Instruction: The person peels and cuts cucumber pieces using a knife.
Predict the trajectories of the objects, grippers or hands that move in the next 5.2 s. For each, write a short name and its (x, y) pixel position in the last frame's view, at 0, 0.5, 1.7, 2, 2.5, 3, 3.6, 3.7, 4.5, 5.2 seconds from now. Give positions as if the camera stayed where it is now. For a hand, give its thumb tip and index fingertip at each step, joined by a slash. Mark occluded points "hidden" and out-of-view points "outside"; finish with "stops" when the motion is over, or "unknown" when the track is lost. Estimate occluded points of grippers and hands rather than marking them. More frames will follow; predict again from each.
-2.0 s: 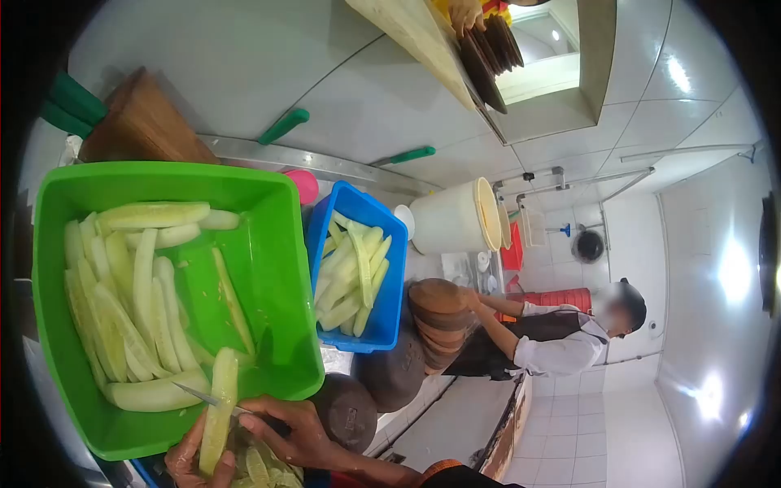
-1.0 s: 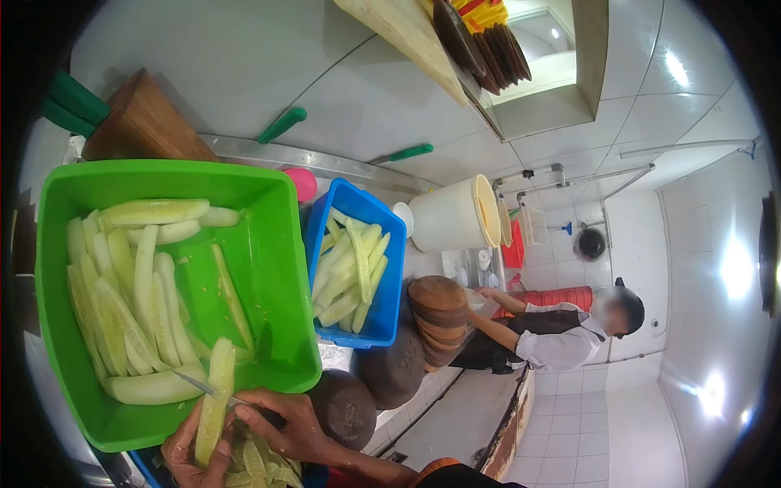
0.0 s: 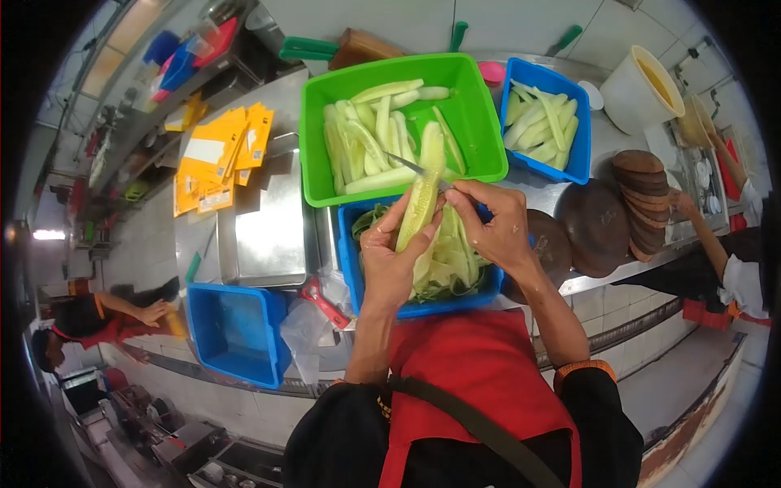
blue-handled knife: (444, 184) (433, 223) (406, 280) (409, 306) (440, 246) (427, 252) (431, 255) (432, 256) (465, 255) (426, 267)
peeled cucumber slice: (423, 187) (419, 203) (391, 205) (395, 220) (386, 252) (386, 238) (396, 246) (397, 246) (387, 239) (370, 251)
left hand: (434, 228)/(419, 183) (406, 230)/(416, 190) (300, 236)/(373, 181) (372, 200)/(395, 180) (383, 231)/(388, 217) (352, 228)/(385, 201) (361, 224)/(396, 210) (366, 224)/(397, 211) (321, 235)/(373, 196) (332, 234)/(340, 202)
right hand: (452, 195)/(454, 185) (446, 234)/(448, 221) (415, 287)/(412, 288) (418, 307)/(412, 306) (445, 262)/(440, 255) (442, 271)/(436, 247) (442, 270)/(434, 254) (443, 272)/(436, 259) (471, 270)/(466, 250) (445, 278)/(436, 255)

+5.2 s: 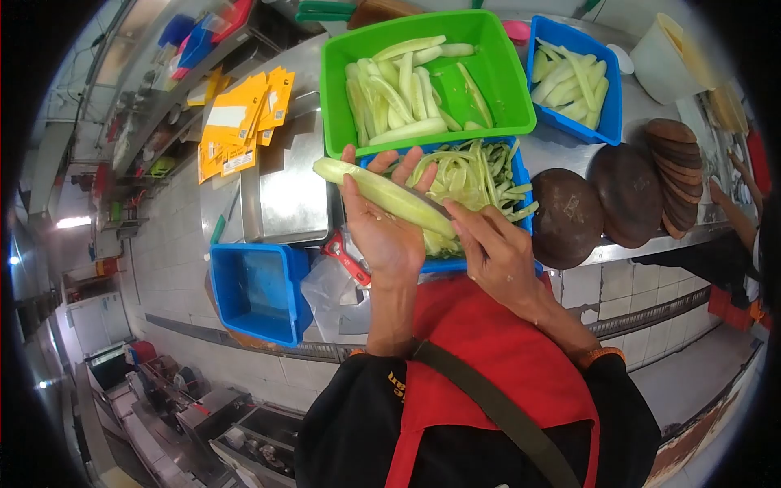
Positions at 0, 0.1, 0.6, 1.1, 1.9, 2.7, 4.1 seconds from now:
left hand: (343, 175)/(354, 146) (339, 179)/(352, 149) (359, 178)/(375, 153) (345, 185)/(356, 157) (345, 179)/(368, 152) (342, 182)/(373, 160) (348, 179)/(358, 146)
right hand: (464, 226)/(454, 198) (467, 235)/(452, 203) (458, 236)/(450, 214) (479, 245)/(457, 222) (459, 224)/(453, 201) (460, 239)/(451, 214) (439, 225)/(455, 187)

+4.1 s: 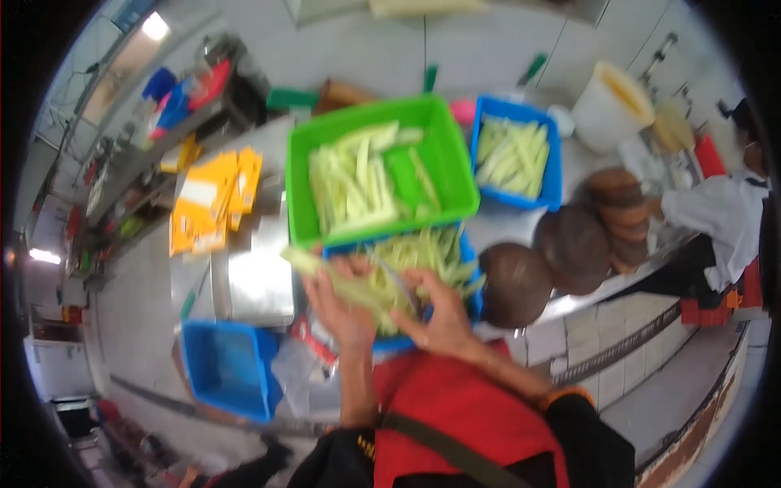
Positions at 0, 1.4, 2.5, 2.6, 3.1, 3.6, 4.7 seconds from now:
blue-handled knife: (409, 295) (481, 241) (421, 228) (421, 240) (400, 260) (400, 260) (396, 282)
narrow peeled cucumber slice: (425, 181) (429, 177) (399, 269) (397, 264) (394, 270) (391, 272) (381, 271)
left hand: (314, 273)/(321, 243) (431, 179)/(415, 165) (391, 278)/(392, 238) (389, 275)/(389, 234) (328, 276)/(399, 237) (404, 295)/(377, 266) (395, 293)/(371, 261)
right hand: (393, 310)/(406, 275) (480, 247)/(473, 248) (434, 235)/(433, 222) (437, 243)/(437, 232) (409, 269)/(403, 261) (410, 268)/(411, 264) (404, 287)/(407, 282)

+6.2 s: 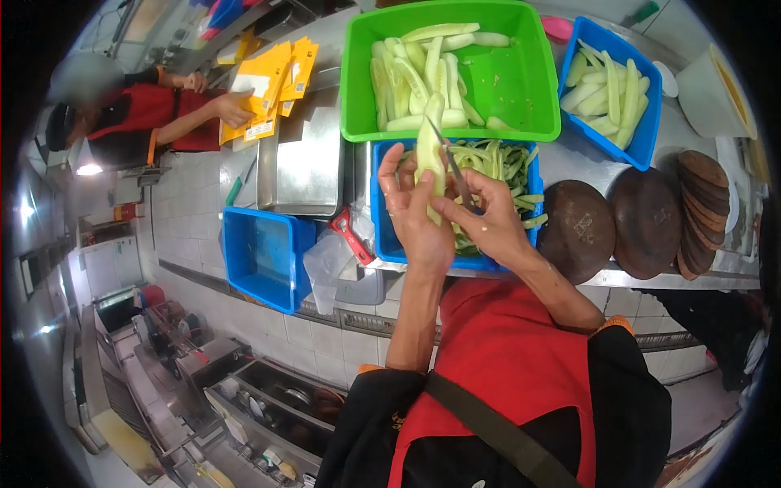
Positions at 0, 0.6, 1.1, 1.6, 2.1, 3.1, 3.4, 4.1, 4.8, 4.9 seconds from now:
blue-handled knife: (461, 185) (473, 193) (448, 220) (480, 209) (537, 184) (612, 153) (578, 148) (566, 146) (569, 144) (566, 137)
narrow peeled cucumber slice: (431, 156) (423, 181) (397, 186) (381, 191) (510, 196) (625, 84) stops
thick peeled cucumber piece: (415, 122) (415, 122) (415, 122) (415, 122) (415, 122) (442, 100) (419, 66) (419, 122) stops
left hand: (428, 172)/(399, 146) (397, 160)/(426, 141) (356, 177)/(389, 147) (346, 185)/(372, 157) (511, 212)/(516, 235) (452, 106)/(438, 95) (390, 42)/(404, 47) (467, 96)/(471, 79) (506, 74)/(506, 59) (481, 52)/(494, 49)
right hand: (434, 200)/(439, 191) (466, 216)/(471, 195) (475, 233)/(460, 209) (494, 223)/(491, 209) (534, 167)/(530, 172) (616, 155)/(606, 153) (585, 149)/(574, 144) (572, 144)/(562, 142) stops

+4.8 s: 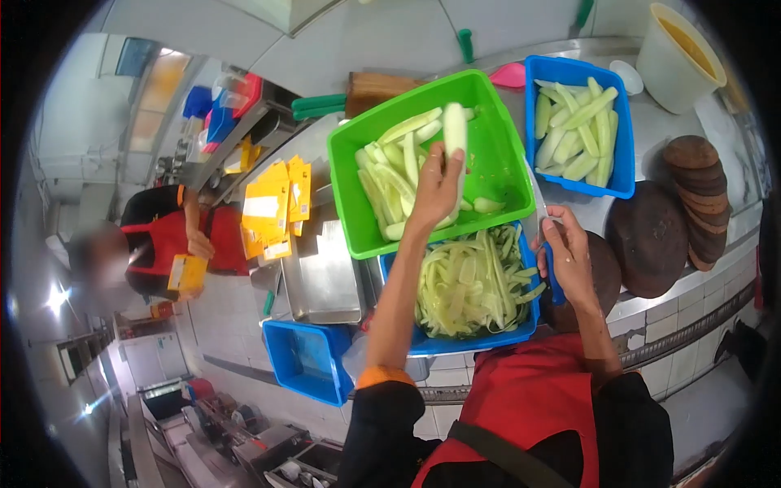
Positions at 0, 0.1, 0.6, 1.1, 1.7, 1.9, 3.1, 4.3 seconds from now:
blue-handled knife: (543, 217) (538, 212) (451, 252) (445, 297) (454, 320) (454, 301) (444, 312) (466, 316)
long peeled cucumber half: (454, 152) (443, 181) (444, 315) (433, 344) (439, 340) (447, 338) (419, 302) (423, 284)
left hand: (472, 164)/(469, 147) (438, 166)/(450, 153) (410, 299)/(469, 319) (397, 329)/(459, 355) (379, 337)/(459, 317) (389, 335)/(467, 288) (346, 355)/(405, 286) (412, 302)/(408, 286)
right hand: (546, 220)/(538, 213) (541, 221)/(533, 216) (463, 257)/(463, 244) (457, 304)/(455, 289) (467, 323)/(465, 312) (461, 308)/(458, 303) (457, 317)/(458, 311) (446, 341)/(454, 328)

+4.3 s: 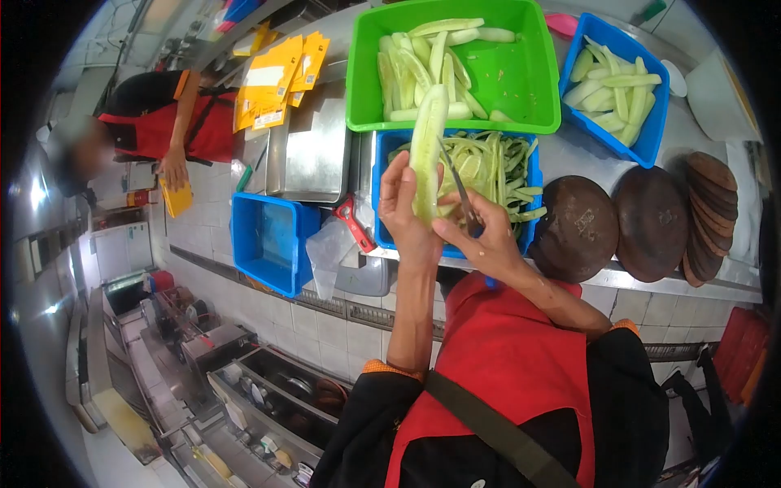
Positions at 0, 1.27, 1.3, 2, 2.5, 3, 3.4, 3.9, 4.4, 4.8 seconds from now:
blue-handled knife: (465, 203) (438, 178) (437, 177) (450, 210) (507, 124) (470, 144) (453, 146) (449, 148) (447, 167) (455, 208)
long peeled cucumber half: (426, 154) (417, 168) (416, 167) (375, 157) (410, 179) (436, 187) (438, 182) (433, 171) (419, 159) (394, 156)
left hand: (408, 171)/(406, 156) (381, 156)/(423, 133) (380, 156)/(422, 133) (331, 145)/(367, 114) (296, 213)/(382, 148) (408, 168)/(451, 146) (409, 165)/(449, 144) (404, 159)/(422, 120) (388, 150)/(397, 112) (365, 150)/(371, 118)
right hand: (436, 223)/(446, 214) (470, 208)/(445, 164) (470, 209)/(445, 166) (483, 236)/(456, 204) (468, 144)/(463, 132) (486, 154)/(474, 124) (492, 176)/(465, 137) (487, 177)/(458, 136) (475, 194)/(456, 153) (474, 222)/(461, 189)

